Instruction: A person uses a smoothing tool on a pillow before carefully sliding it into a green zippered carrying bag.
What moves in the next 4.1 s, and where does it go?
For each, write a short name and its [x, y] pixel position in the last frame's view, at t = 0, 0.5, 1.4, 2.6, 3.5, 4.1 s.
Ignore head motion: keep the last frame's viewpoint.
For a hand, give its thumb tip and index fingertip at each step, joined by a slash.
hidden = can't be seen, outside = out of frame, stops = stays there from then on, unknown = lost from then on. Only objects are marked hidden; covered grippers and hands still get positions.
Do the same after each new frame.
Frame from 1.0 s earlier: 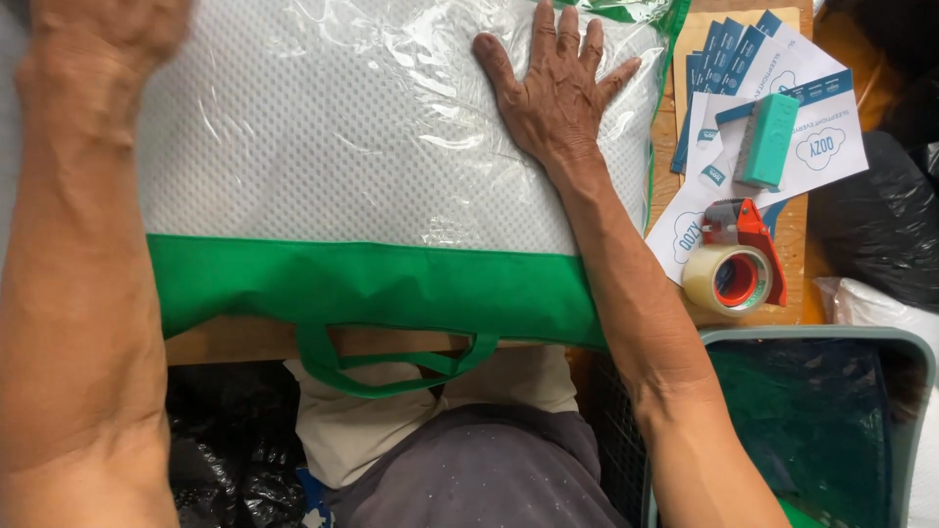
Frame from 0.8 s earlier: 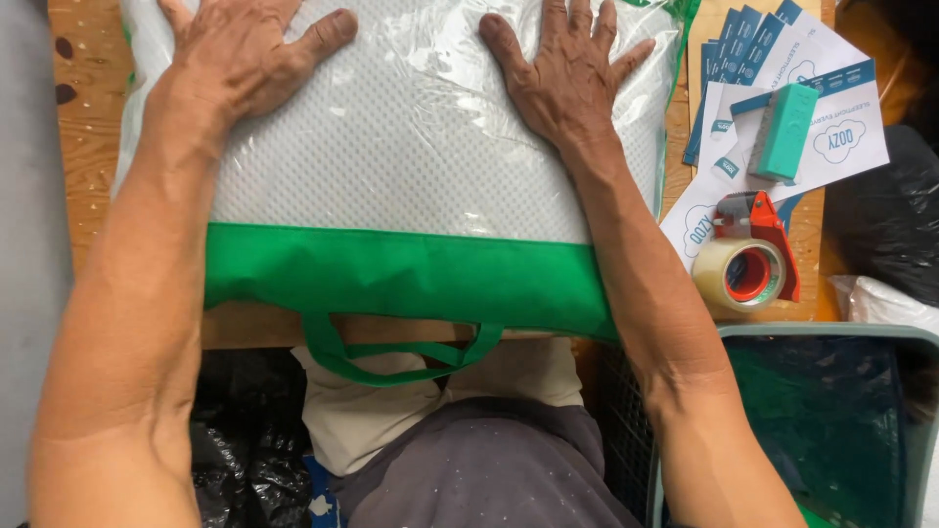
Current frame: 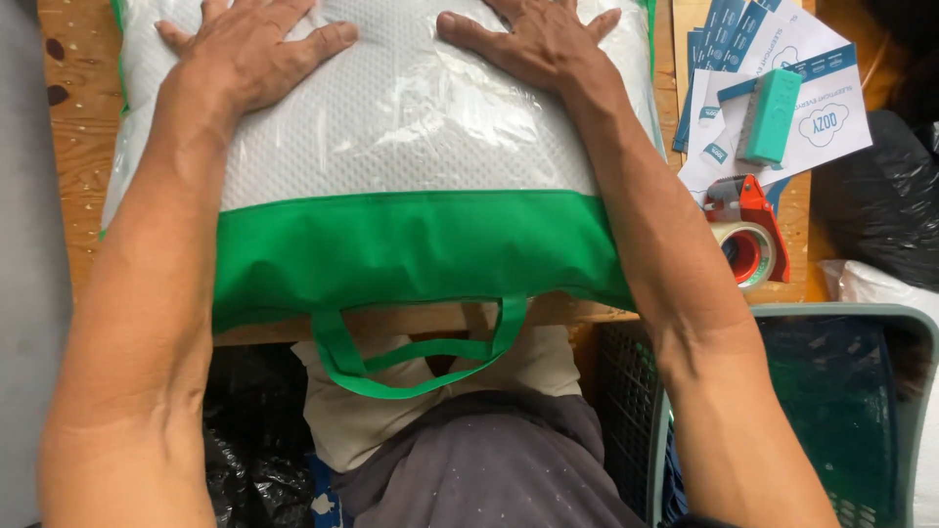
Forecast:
white pillow in green and clear carrying bag: [384, 135] [385, 155] [390, 174] [401, 183] [397, 170] [407, 175]
left hand: [347, 31]/outside [364, 90]/[397, 55] [445, 148]/[402, 53] [442, 200]/[380, 79] [344, 150]/[255, 36] [187, 149]/[171, 108]
right hand: [445, 26]/outside [452, 88]/[493, 1] [430, 144]/[455, 34] [438, 260]/[467, 86] [502, 128]/[566, 48] [605, 140]/[680, 86]

